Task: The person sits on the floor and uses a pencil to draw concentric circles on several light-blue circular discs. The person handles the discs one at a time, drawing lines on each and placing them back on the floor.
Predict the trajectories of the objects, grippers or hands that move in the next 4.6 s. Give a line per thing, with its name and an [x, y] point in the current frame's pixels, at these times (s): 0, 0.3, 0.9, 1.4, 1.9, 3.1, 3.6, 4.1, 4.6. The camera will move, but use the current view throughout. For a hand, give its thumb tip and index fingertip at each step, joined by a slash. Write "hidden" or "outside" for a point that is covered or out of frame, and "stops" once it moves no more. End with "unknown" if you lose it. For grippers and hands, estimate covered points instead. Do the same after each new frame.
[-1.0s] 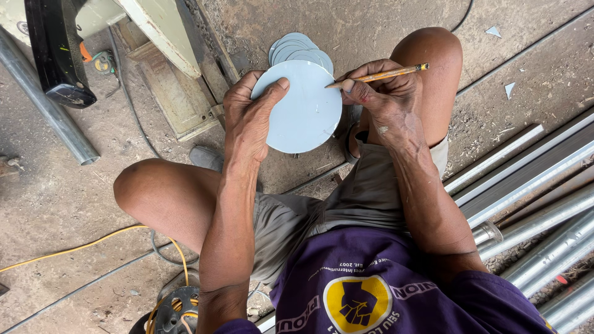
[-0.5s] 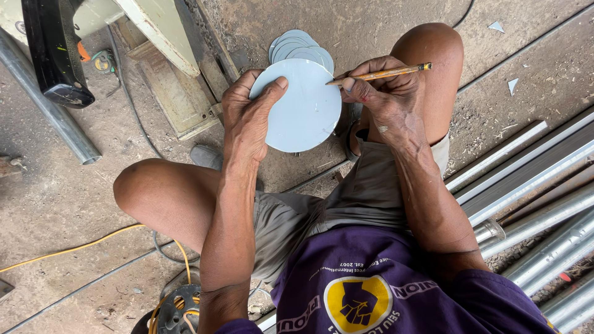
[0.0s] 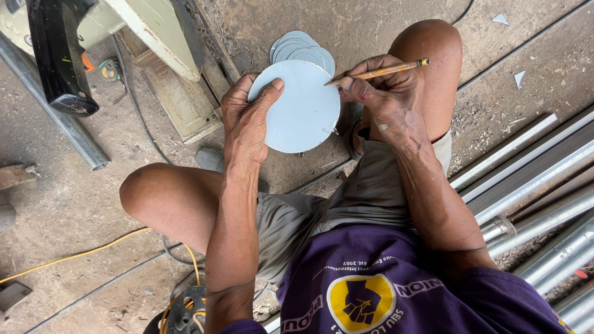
light-blue circular disc: [293, 106] [290, 103] [288, 100] [287, 96] [286, 94] [287, 89] [292, 93] [288, 92] [284, 89]
left hand: [277, 84]/[278, 87] [272, 81]/[272, 83] [265, 80]/[266, 85] [259, 79]/[261, 88] [257, 78]/[258, 86] [256, 77]/[258, 86] [277, 82]/[269, 75] [271, 82]/[263, 78] [266, 80]/[258, 76]

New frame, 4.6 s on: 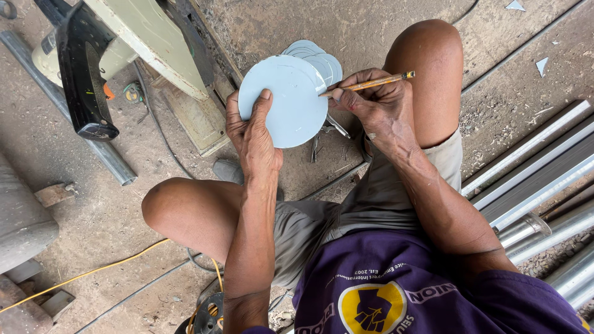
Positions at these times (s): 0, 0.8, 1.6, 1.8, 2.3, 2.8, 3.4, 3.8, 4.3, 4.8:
yellow-orange pencil: [368, 84] [370, 82] [368, 80] [367, 87] [367, 84] [364, 85] [369, 81] [365, 83] [364, 83] [367, 72]
left hand: [265, 95]/[257, 91] [265, 98]/[254, 96] [265, 99]/[254, 98] [263, 100]/[252, 98] [262, 100]/[251, 100] [260, 100]/[250, 101] [274, 103]/[260, 89] [269, 101]/[253, 89] [270, 101]/[252, 92] [277, 103]/[261, 91]
right hand: [337, 93]/[340, 90] [342, 91]/[344, 84] [340, 88]/[342, 82] [340, 94]/[342, 89] [339, 94]/[340, 91] [337, 93]/[338, 90] [343, 88]/[343, 84] [338, 92]/[340, 88] [336, 91]/[339, 86] [339, 77]/[341, 74]

